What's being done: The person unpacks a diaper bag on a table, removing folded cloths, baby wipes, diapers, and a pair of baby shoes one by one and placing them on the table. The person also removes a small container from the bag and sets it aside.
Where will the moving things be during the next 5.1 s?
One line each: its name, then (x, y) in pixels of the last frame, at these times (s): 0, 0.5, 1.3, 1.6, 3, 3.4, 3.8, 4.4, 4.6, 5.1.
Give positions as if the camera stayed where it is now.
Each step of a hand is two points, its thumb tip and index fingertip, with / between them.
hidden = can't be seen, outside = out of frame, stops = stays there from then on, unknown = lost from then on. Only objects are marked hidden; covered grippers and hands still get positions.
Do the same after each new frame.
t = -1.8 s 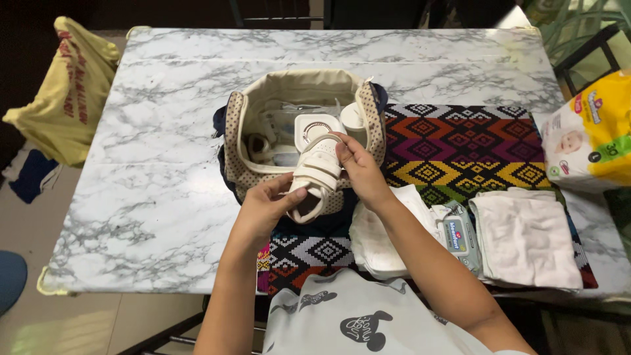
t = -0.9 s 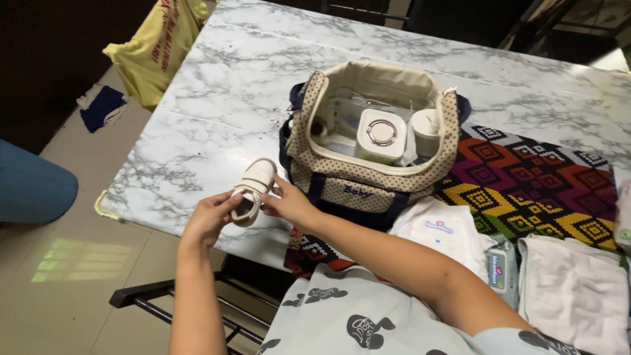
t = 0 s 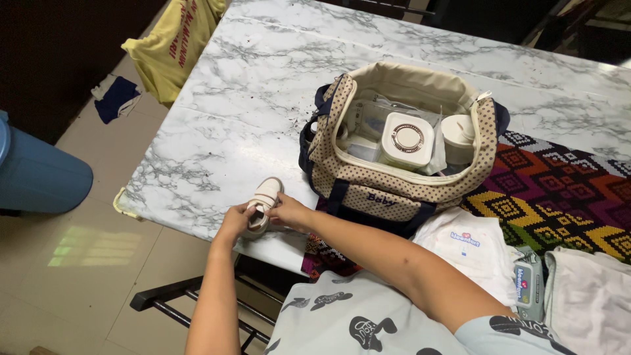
white baby shoe: (345, 126) (345, 126) (345, 126) hidden (374, 124) (424, 149) (432, 130) (428, 148) (420, 155) (380, 179)
left hand: (254, 208)/(255, 209) (259, 184)/(253, 179) (359, 153)/(359, 149) (354, 149)/(350, 145) (368, 138)/(368, 136) (406, 149)/(416, 143) (422, 141)/(431, 109) (424, 179)/(410, 148) (417, 186)/(407, 154) (382, 202)/(369, 173)
right hand: (266, 213)/(266, 200) (284, 199)/(280, 186) (383, 159)/(382, 146) (383, 163)/(382, 151) (402, 149)/(403, 134) (438, 135)/(422, 137) (466, 145)/(454, 135) (453, 181)/(449, 161) (449, 187)/(443, 168) (406, 209)/(401, 190)

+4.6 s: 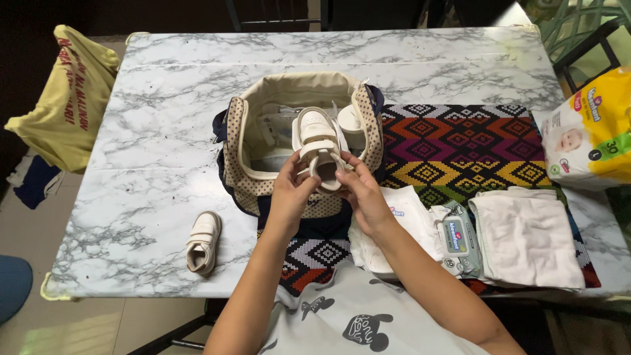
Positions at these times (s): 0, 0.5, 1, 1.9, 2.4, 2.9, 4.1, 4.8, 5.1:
white baby shoe: (318, 149) (292, 180) (240, 234) (235, 223) (233, 222) (232, 209) (227, 233) stops
white square container with ring lid: (297, 136) (297, 136) (297, 136) (297, 136) (297, 136) (297, 136) (315, 133) (303, 132) (293, 118)
left hand: (317, 179)/(304, 152) (286, 204)/(272, 179) (228, 253)/(219, 238) (221, 246)/(211, 241) (218, 244)/(206, 246) (219, 213)/(210, 205) (302, 131)/(298, 137) (286, 126)/(284, 129) (271, 110)/(268, 115)
right hand: (342, 173)/(339, 155) (310, 203)/(308, 186) (249, 255)/(252, 242) (230, 246)/(235, 240) (234, 246)/(241, 231) (238, 224)/(235, 213) (317, 141)/(341, 126) (321, 137)/(324, 131) (315, 114)/(317, 112)

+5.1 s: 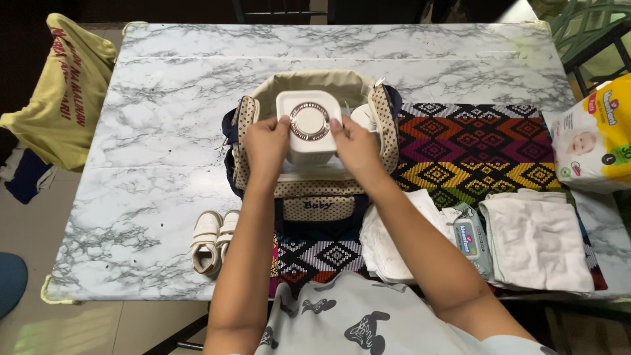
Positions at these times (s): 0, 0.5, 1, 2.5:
white square container with ring lid: (310, 125) (350, 132) (468, 155) (451, 104)
left hand: (287, 117)/(283, 120) (322, 121)/(315, 127) (442, 137)/(424, 152) (435, 102)/(430, 102)
right hand: (332, 121)/(332, 118) (387, 114)/(386, 115) (528, 139)/(508, 148) (482, 91)/(474, 99)

